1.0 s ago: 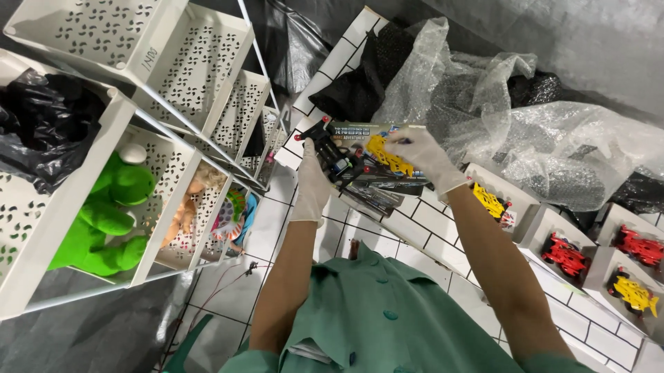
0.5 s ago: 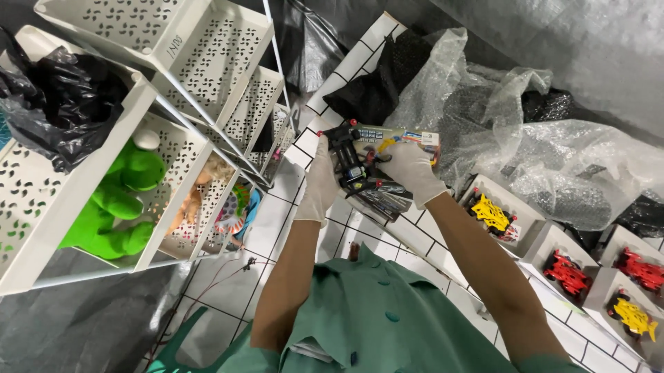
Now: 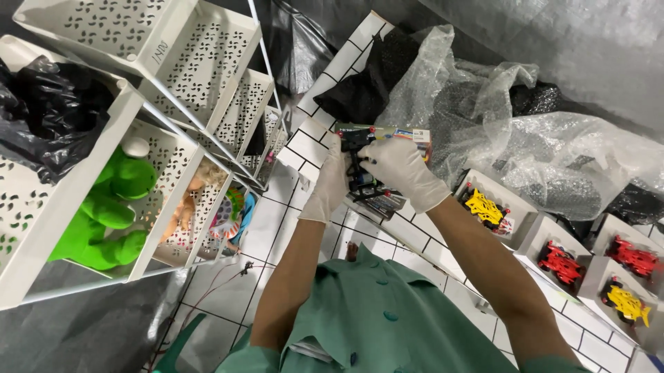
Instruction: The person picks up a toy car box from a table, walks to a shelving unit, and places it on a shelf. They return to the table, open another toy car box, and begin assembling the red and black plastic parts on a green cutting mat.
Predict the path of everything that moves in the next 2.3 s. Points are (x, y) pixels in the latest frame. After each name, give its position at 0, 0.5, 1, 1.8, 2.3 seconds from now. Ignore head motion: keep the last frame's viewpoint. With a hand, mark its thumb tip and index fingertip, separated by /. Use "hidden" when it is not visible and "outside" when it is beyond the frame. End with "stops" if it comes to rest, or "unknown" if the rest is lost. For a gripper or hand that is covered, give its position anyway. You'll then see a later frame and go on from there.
black toy car chassis: (360, 164) (365, 166) (367, 170) (375, 167) (362, 162)
yellow toy car body shell: (387, 138) (387, 138) (387, 138) (392, 149) (395, 156)
left hand: (341, 137)/(354, 141) (356, 139)/(365, 141) (366, 142)/(371, 142) (382, 159)/(369, 144) (380, 152)/(359, 140)
right hand: (364, 163)/(365, 157) (369, 164)/(375, 159) (371, 165)/(377, 163) (379, 165)/(380, 155) (403, 158)/(414, 139)

